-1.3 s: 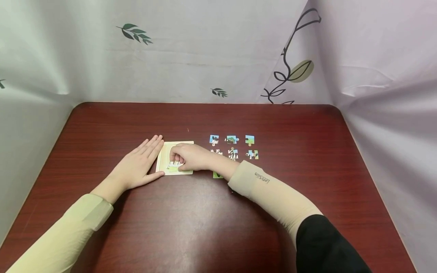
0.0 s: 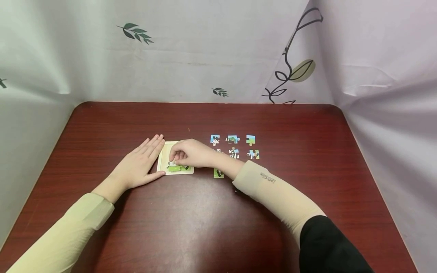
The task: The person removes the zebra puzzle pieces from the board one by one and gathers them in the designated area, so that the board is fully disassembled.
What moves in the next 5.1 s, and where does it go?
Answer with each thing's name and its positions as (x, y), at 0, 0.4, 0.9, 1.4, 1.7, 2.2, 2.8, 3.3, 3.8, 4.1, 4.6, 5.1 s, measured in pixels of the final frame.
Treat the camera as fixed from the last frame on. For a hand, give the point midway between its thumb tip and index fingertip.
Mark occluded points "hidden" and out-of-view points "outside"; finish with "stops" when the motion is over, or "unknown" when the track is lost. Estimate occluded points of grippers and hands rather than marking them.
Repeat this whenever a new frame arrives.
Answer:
green zebra puzzle edge piece: (175, 167) (183, 163) (202, 159) (228, 162) (234, 167) (237, 172) stops
right hand: (168, 163) (177, 160) (200, 156) (227, 159) (233, 164) (236, 169) (236, 169) (234, 169) (224, 166) (211, 164) (192, 161) (181, 162)

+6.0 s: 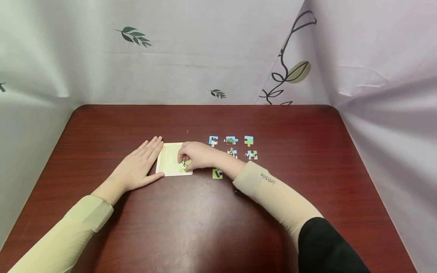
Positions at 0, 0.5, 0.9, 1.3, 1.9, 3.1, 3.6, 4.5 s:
green zebra puzzle corner piece: (184, 166) (184, 165) (185, 165) (196, 162) (226, 163) (255, 173) stops
right hand: (178, 168) (178, 167) (178, 162) (189, 159) (220, 159) (251, 169) stops

